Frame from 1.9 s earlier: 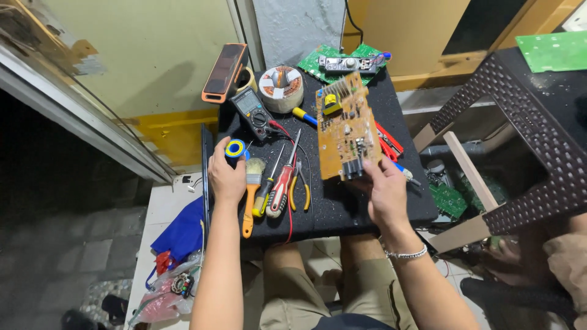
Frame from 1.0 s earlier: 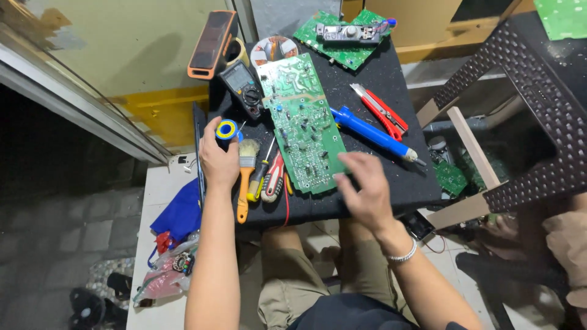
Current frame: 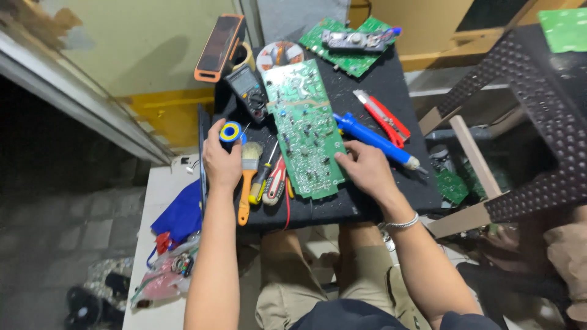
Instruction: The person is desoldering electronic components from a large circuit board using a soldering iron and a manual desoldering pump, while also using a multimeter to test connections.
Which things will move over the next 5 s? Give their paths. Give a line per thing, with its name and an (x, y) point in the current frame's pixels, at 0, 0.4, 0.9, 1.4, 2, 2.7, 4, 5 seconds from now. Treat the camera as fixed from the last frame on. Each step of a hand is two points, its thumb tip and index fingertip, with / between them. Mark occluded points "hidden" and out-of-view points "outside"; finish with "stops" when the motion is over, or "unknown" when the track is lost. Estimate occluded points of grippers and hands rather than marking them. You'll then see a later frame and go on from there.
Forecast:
blue solder wire spool: (232, 135) (226, 136) (219, 136) (228, 129) (226, 129) (274, 166) (304, 153) (307, 153)
orange-handled soldering iron: hidden hidden hidden hidden (426, 150) (445, 149) (377, 162) (379, 162)
left hand: (239, 144)/(224, 122) (235, 145)/(216, 124) (227, 145)/(211, 125) (238, 137)/(221, 116) (236, 135)/(214, 119) (285, 175)/(265, 161) (307, 163)/(296, 146) (309, 164)/(300, 147)
right hand: (338, 158)/(340, 150) (401, 156)/(398, 146) (432, 168)/(415, 168) (379, 141)/(373, 142) (426, 143)/(424, 143) (470, 163)/(469, 151) (396, 158)/(390, 153) (396, 159)/(392, 154)

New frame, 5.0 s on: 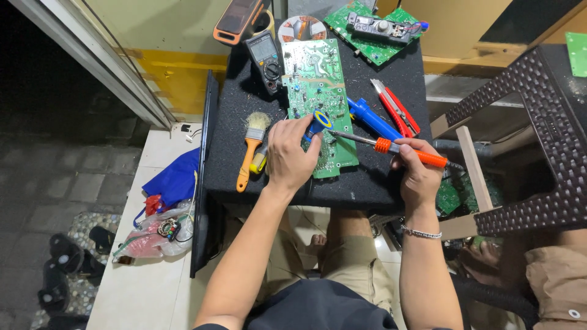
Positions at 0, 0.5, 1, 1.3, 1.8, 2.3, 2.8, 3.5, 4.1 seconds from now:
blue solder wire spool: (318, 124) (319, 124) (319, 124) (318, 122) (320, 122) (321, 124) (310, 115) (229, 108) (236, 105)
orange-handled soldering iron: (385, 146) (385, 145) (383, 145) (388, 144) (385, 145) (384, 147) (387, 145) (425, 112) (417, 116)
left hand: (318, 135)/(312, 116) (320, 135)/(312, 116) (320, 134)/(313, 116) (320, 133)/(312, 115) (321, 134)/(314, 115) (322, 135)/(316, 115) (312, 124)/(302, 98) (237, 116)/(213, 94) (318, 174)/(294, 127)
right hand: (403, 145)/(400, 140) (402, 145)/(399, 141) (401, 146)/(397, 140) (406, 144)/(401, 139) (403, 145)/(398, 140) (401, 147)/(397, 141) (405, 146)/(401, 141) (400, 140)/(418, 116) (392, 147)/(404, 119)

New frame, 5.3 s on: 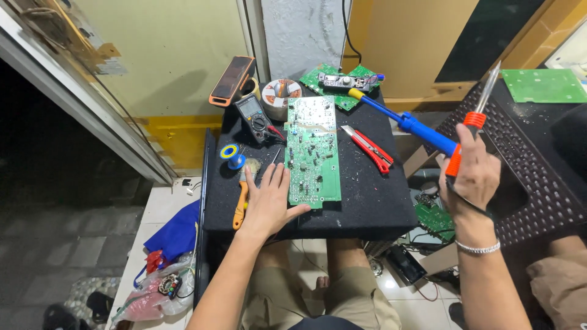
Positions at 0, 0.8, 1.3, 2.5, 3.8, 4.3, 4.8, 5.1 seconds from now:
orange-handled soldering iron: (473, 122) (469, 113) (408, 169) (372, 168) (369, 170) (369, 172) stops
blue and yellow desoldering pump: (412, 125) (293, 205) (344, 247) (227, 134) (264, 129) (263, 129) (265, 134) (268, 138)
left hand: (310, 207)/(284, 170) (313, 206)/(305, 205) (337, 253)/(333, 234) (214, 144)/(222, 116) (260, 141)/(263, 114) (258, 143)/(261, 115) (259, 147)/(262, 118) (269, 151)/(262, 124)
right hand: (450, 158)/(463, 124) (457, 127)/(462, 116) (448, 182)/(420, 171) (388, 165)/(381, 165) (383, 164)/(378, 167) (383, 167)/(378, 168) stops

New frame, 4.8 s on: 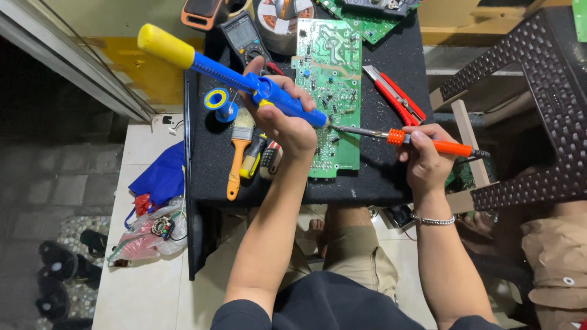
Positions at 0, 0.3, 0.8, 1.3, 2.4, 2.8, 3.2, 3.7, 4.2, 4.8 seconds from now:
large green and brown circuit board: (327, 96) (327, 96) (327, 96) (327, 96) (311, 93) (321, 105) stops
orange-handled soldering iron: (397, 138) (399, 139) (413, 135) (403, 150) (398, 142) (418, 140) (410, 137) (405, 128) (407, 120) (406, 120)
blue and yellow desoldering pump: (265, 93) (269, 101) (227, 107) (295, 164) (277, 146) (302, 149) (309, 146) stops
left hand: (256, 113)/(258, 59) (272, 120)/(259, 69) (216, 125)/(218, 76) (310, 168)/(289, 140) (297, 166)/(276, 136) (321, 167)/(297, 133) (328, 166)/(298, 129) stops
right hand: (417, 133)/(410, 134) (416, 134)/(408, 130) (440, 133)/(424, 128) (412, 154)/(410, 141) (408, 156)/(409, 144) (429, 146)/(427, 139) (426, 139)/(422, 129) (419, 126)/(416, 119) (423, 115)/(418, 109) (425, 118)/(420, 113)

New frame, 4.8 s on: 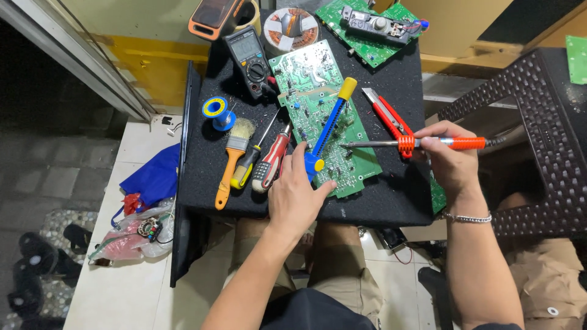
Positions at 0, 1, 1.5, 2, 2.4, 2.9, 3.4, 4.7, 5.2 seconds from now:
orange-handled soldering iron: (408, 143) (406, 153) (407, 154) (406, 154) (409, 153) (408, 154) (409, 154) (409, 152) (399, 157)
blue and yellow desoldering pump: (314, 162) (313, 162) (314, 163) (313, 162) (313, 162) (314, 162) (314, 162) (314, 162) (316, 148)
left hand: (331, 184)/(302, 144) (331, 183)/(302, 143) (332, 185)/(303, 144) (332, 185)/(303, 144) (332, 185)/(303, 144) (332, 185)/(303, 144) (332, 185)/(303, 144) (333, 185)/(304, 144) (341, 170)/(302, 123)
right hand: (426, 142)/(422, 137) (422, 160)/(420, 149) (421, 158)/(420, 150) (420, 159)/(419, 150) (421, 158)/(419, 148) (419, 160)/(419, 149) (422, 158)/(420, 150) (424, 154)/(421, 148) (350, 200)/(396, 160)

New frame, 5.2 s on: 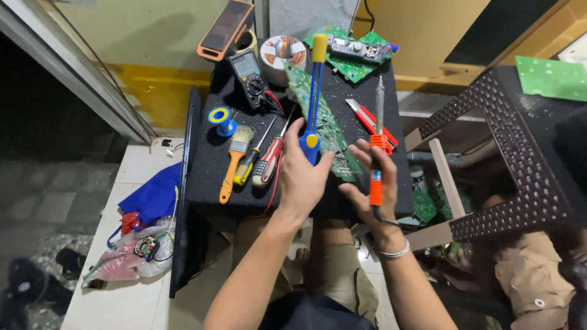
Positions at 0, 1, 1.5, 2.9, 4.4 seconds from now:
large green and brown circuit board: (323, 121) (360, 105) (363, 103) (320, 125) (320, 125)
orange-handled soldering iron: (378, 144) (428, 135) (428, 134) (399, 131) (349, 157)
blue and yellow desoldering pump: (311, 141) (264, 185) (276, 185) (293, 169) (348, 225)
left hand: (332, 158)/(299, 121) (283, 176)/(266, 164) (294, 180)/(280, 168) (317, 179)/(290, 151) (335, 224)/(339, 204)
right hand: (341, 183)/(376, 146) (403, 143)/(436, 135) (404, 143)/(435, 134) (369, 154)/(403, 131) (374, 179)/(355, 159)

